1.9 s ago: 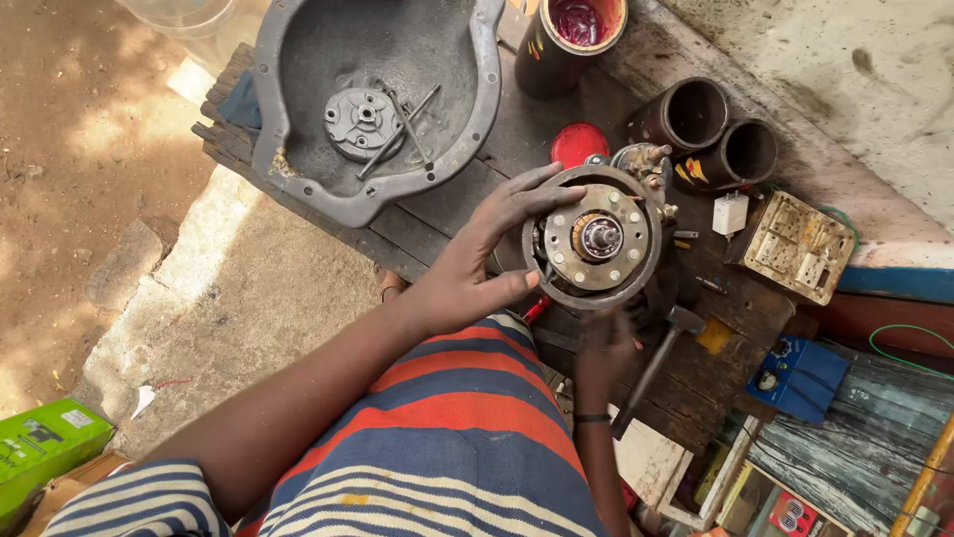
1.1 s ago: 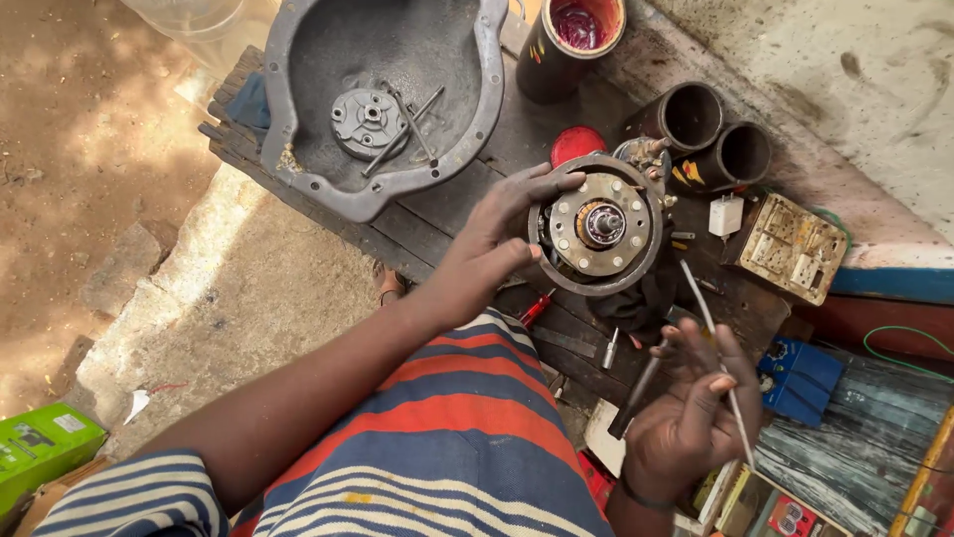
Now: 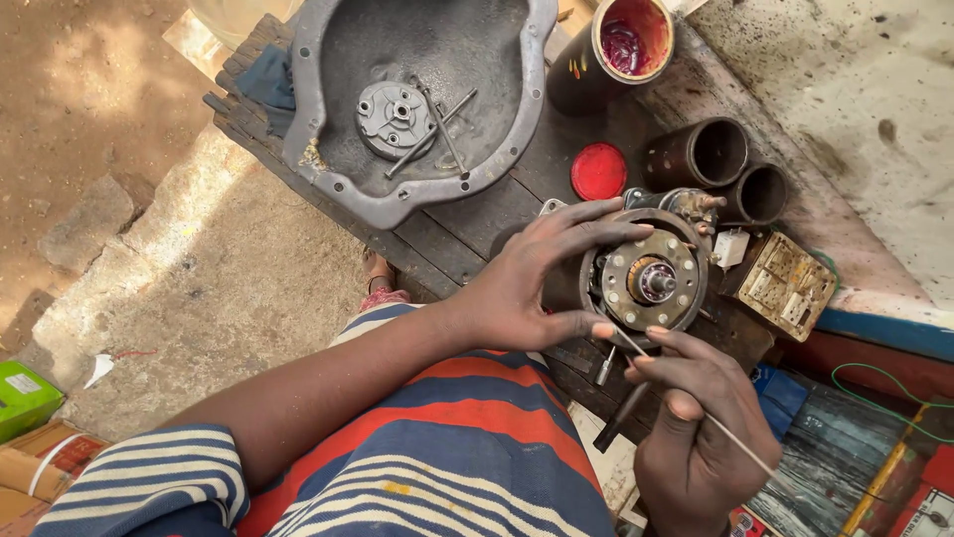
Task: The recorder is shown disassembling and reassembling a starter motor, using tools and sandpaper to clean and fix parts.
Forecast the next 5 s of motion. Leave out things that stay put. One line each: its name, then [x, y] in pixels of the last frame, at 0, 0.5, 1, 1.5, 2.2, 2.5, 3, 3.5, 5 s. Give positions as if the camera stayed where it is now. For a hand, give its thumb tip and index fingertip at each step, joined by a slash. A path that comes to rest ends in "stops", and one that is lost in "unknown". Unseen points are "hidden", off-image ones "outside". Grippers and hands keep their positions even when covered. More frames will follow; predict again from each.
thin metal rod: [704, 413] [761, 404] [695, 318] hidden hidden hidden [701, 319] [724, 306] hidden
left hand: [611, 340]/[634, 232] [617, 331]/[640, 242] [585, 307]/[659, 217] [611, 284]/[674, 258] [598, 322]/[689, 253] [603, 332]/[691, 251] [582, 339]/[660, 233] [604, 328]/[709, 242] [621, 275]/[694, 260]
right hand: [665, 373]/[648, 360] [747, 366]/[715, 366] [642, 325]/[689, 305] [647, 317]/[703, 283] [619, 339]/[695, 261] [622, 345]/[690, 265] [637, 361]/[701, 273] [669, 339]/[716, 262] [670, 376]/[717, 299]

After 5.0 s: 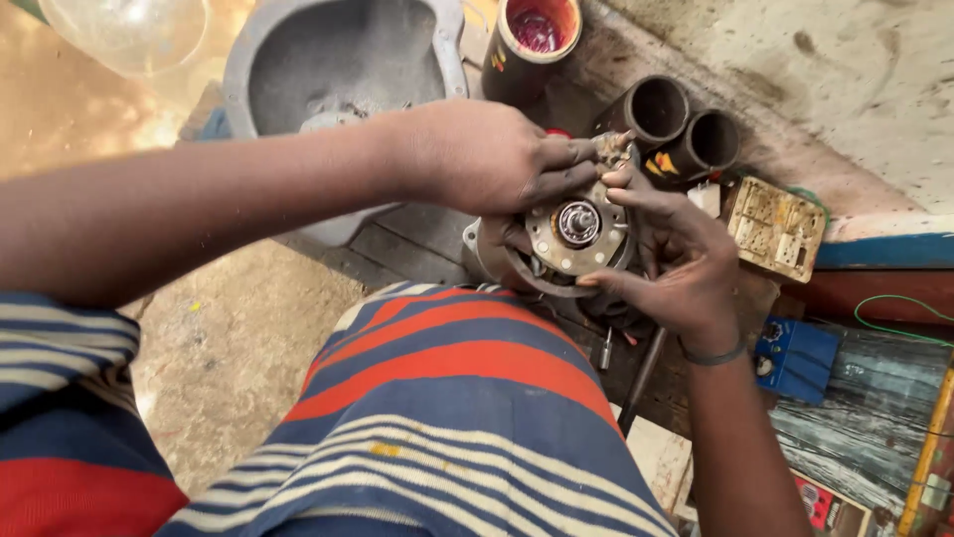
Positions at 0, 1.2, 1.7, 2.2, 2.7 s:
left hand: [532, 195]/[595, 165] [208, 376]/[199, 387] [262, 414]/[268, 395] [191, 346]/[188, 347] [286, 301]/[296, 294]
right hand: [587, 274]/[617, 191] [560, 325]/[570, 311] [536, 360]/[533, 353] [497, 403]/[494, 402] [529, 397]/[524, 398]

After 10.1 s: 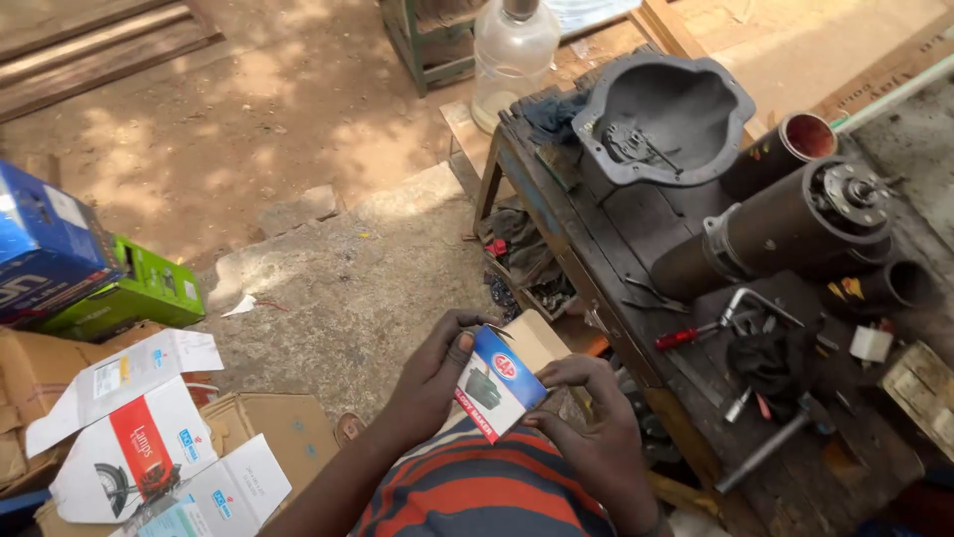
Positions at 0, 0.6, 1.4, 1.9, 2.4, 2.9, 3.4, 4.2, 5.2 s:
small printed cardboard box: [504, 379] [623, 280] [701, 179] [749, 170] [767, 196] [744, 166] [737, 141] [716, 188] [814, 274]
left hand: [473, 336]/[493, 329] [614, 291]/[619, 283] [741, 156]/[721, 181] [777, 145]/[758, 180] [765, 169]/[739, 189] [689, 52]/[696, 97] outside/[730, 35] [737, 145]/[717, 145] [580, 250]/[571, 253]
right hand: [528, 424]/[550, 386] [636, 314]/[635, 301] [748, 175]/[743, 184] [806, 164]/[786, 185] [824, 227]/[808, 229] [801, 251]/[795, 246] [773, 225]/[788, 205] [754, 220]/[747, 209] [837, 283]/[843, 273]

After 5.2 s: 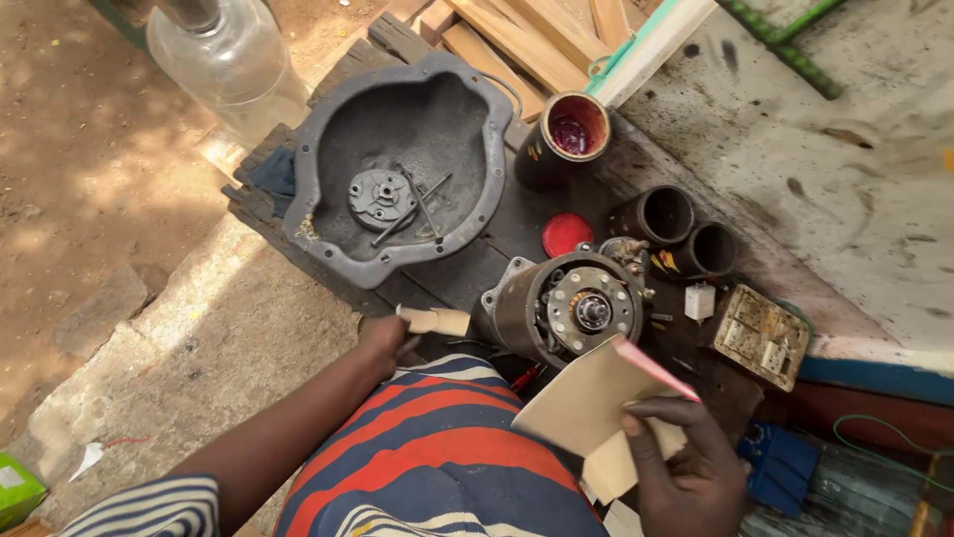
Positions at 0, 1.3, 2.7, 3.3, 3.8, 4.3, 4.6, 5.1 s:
small printed cardboard box: [604, 410] [480, 408] [519, 433] [523, 475] [529, 502] [670, 464] [578, 472] [590, 493]
torn cardboard piece with red, white and blue stripe: [434, 319] hidden hidden [444, 360] stops
plain tan cardboard piece: hidden hidden hidden hidden hidden [436, 408] [449, 326] [428, 292]
left hand: [410, 313]/[406, 311] [496, 378]/[501, 356] [529, 406]/[523, 382] [553, 411]/[531, 432] [559, 437]/[531, 448] [417, 326]/[411, 333] [426, 311]/[423, 301] [446, 310]/[445, 298]
right hand: [629, 418]/[633, 403] [550, 369]/[526, 357] [547, 402]/[525, 391] [575, 410]/[544, 424] [584, 437]/[554, 439] [726, 437]/[708, 419] [597, 449]/[606, 411] [589, 506]/[579, 476]

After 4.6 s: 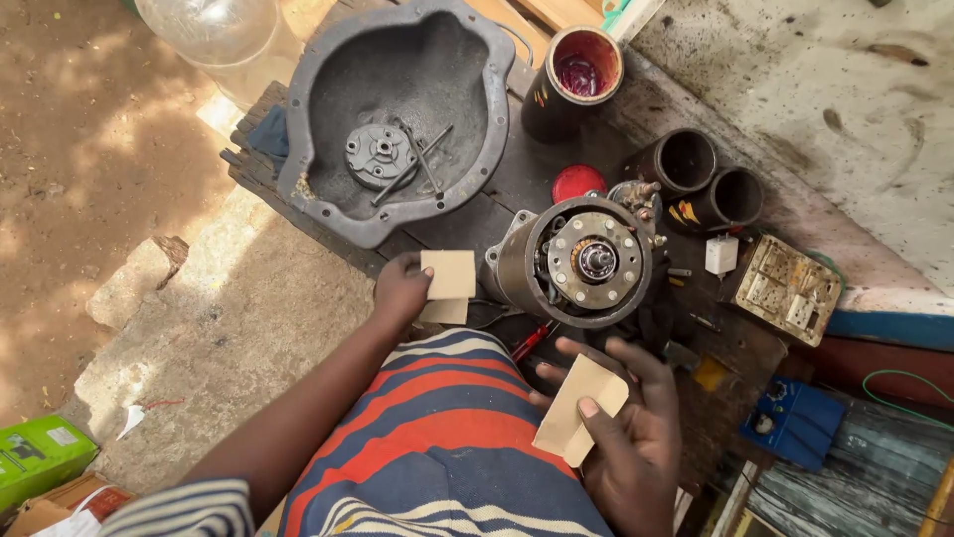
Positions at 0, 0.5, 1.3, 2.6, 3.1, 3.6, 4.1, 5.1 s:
small printed cardboard box: [580, 409] [598, 437] [605, 401] [561, 270] [550, 263] [563, 285] [560, 277] [586, 266]
plain tan cardboard piece: [449, 274] [437, 231] stops
left hand: [430, 267]/[428, 258] [446, 260]/[445, 249] [567, 311]/[548, 297] [536, 243]/[540, 228] [518, 244]/[537, 227] [506, 252]/[536, 244] [510, 239]/[535, 232] [590, 235]/[595, 216]
right hand: [598, 386]/[608, 347] [598, 450]/[587, 421] [612, 402]/[612, 388] [585, 279]/[584, 263] [570, 289]/[566, 267] [590, 304]/[591, 291] [591, 289]/[596, 279] [603, 264]/[606, 253]

